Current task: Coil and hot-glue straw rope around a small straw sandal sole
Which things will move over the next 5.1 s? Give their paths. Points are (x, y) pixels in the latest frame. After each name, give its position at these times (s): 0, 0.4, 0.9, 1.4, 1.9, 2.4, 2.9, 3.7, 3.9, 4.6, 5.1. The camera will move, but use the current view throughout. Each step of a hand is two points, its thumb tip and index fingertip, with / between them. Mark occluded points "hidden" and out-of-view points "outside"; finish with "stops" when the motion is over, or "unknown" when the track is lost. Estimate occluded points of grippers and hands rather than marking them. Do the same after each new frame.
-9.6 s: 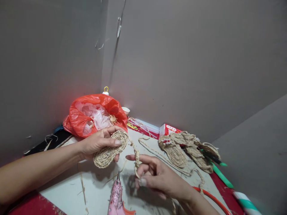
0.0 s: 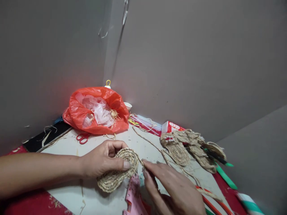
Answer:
coiled straw sandal sole: (118, 170) (119, 170) (121, 169) (120, 168) (119, 165) (120, 170) (124, 171) (124, 167) (125, 168) (123, 163) (121, 154)
braided straw rope: (143, 164) (141, 162) (140, 162) (137, 161) (149, 179) (139, 163) (139, 163) (194, 201) (193, 199) (186, 198) (162, 194)
left hand: (134, 167)/(128, 160) (136, 167)/(134, 153) (134, 164)/(137, 152) (130, 161)/(133, 151) (131, 157)/(130, 147) (133, 161)/(132, 150) (133, 160)/(133, 150) (132, 156)/(130, 145) (132, 155)/(130, 145) (128, 149)/(126, 140) (123, 147)/(124, 137)
right hand: (151, 173)/(142, 164) (146, 177)/(141, 163) (145, 175)/(140, 164) (141, 175)/(137, 161) (142, 163)/(136, 166) (144, 172)/(138, 171) (141, 178)/(138, 165) (141, 174)/(133, 168) (144, 182)/(136, 165) (135, 179)/(134, 158) (127, 168)/(129, 152)

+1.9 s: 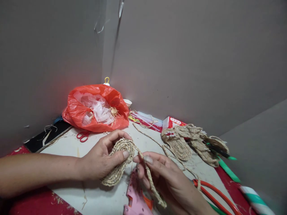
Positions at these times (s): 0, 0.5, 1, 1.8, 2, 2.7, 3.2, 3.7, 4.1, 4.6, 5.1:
coiled straw sandal sole: (118, 162) (119, 166) (123, 167) (123, 164) (124, 164) (122, 159) (121, 151) (132, 150) (121, 157) (121, 168) (96, 183)
braided straw rope: (148, 174) (138, 159) (139, 159) (194, 195) (194, 193) (186, 192) (161, 189) (142, 187) (132, 193) outside outside
left hand: (130, 153)/(129, 143) (132, 157)/(131, 146) (132, 156)/(132, 146) (131, 152)/(129, 142) (131, 151)/(129, 141) (127, 146)/(125, 137) (121, 144)/(122, 134) (119, 127)/(123, 114) (132, 155)/(132, 149) (117, 163)/(135, 159) (81, 153)/(95, 136)
right hand: (142, 159)/(136, 162) (143, 168)/(137, 167) (141, 174)/(137, 161) (140, 170)/(133, 164) (143, 178)/(135, 161) (134, 175)/(133, 155) (127, 165)/(129, 148) (136, 159)/(142, 144) (128, 165)/(133, 145) (128, 179)/(129, 150) (110, 193)/(104, 167)

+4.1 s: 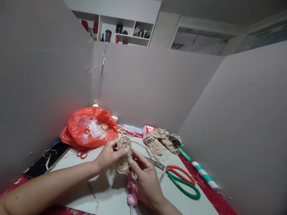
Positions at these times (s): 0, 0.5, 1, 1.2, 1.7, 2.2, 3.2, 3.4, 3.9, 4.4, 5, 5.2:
coiled straw sandal sole: (124, 155) (126, 157) (112, 176) (114, 183) (115, 171) (114, 181) (108, 191) (108, 192) (108, 194) (110, 195) (87, 166) (79, 154)
braided straw rope: (134, 176) (140, 181) (167, 183) (167, 183) (167, 183) (167, 183) (156, 179) (156, 180) (157, 179) (156, 181) (133, 165) (131, 141)
left hand: (130, 150)/(129, 148) (125, 151)/(132, 151) (102, 155)/(105, 145) (105, 158)/(105, 149) (104, 158)/(104, 154) (109, 182)/(116, 171) (111, 184)/(117, 173) (111, 185)/(117, 172) (111, 187)/(117, 172) (113, 188)/(118, 176) (90, 158)/(90, 153) (82, 148)/(80, 145)
right hand: (129, 158)/(129, 147) (131, 162)/(128, 148) (122, 179)/(115, 164) (123, 184)/(113, 171) (124, 174)/(116, 160) (121, 182)/(113, 169) (117, 184)/(111, 191) (118, 186)/(110, 192) (119, 186)/(113, 195) (118, 188)/(114, 193) (139, 180)/(140, 189) (143, 140)/(150, 146)

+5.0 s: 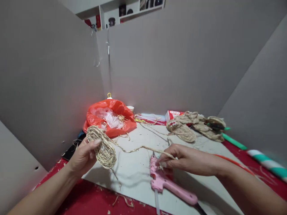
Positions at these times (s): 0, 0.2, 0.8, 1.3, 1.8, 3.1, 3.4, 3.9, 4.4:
coiled straw sandal sole: (101, 147) (94, 138) (107, 149) (115, 157) (114, 149) (119, 158) (121, 159) (122, 163) (124, 169)
braided straw rope: (150, 149) (147, 126) (136, 159) (130, 151) hidden (146, 172) stops
pink hot glue gun: (162, 180) (162, 180) (162, 180) (162, 180) (162, 180) hidden (171, 172) (166, 182) (158, 183)
left hand: (102, 140)/(103, 137) (95, 133)/(94, 130) (109, 144)/(110, 142) (117, 150)/(119, 145) (117, 144)/(117, 141) (122, 155)/(123, 149) (123, 155)/(125, 150) (126, 158)/(128, 157) (127, 164)/(130, 163)
right hand: (159, 164)/(162, 174) (162, 124)/(172, 130) (170, 135)/(165, 132) (132, 161)/(129, 163) unknown

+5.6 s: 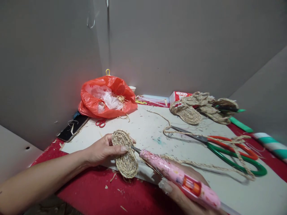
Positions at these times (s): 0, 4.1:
coiled straw sandal sole: (125, 154) (119, 141)
pink hot glue gun: (179, 178) (182, 187)
left hand: (128, 150)/(131, 146) (120, 135)/(123, 129)
right hand: (158, 176)/(143, 166) (158, 186)/(148, 180)

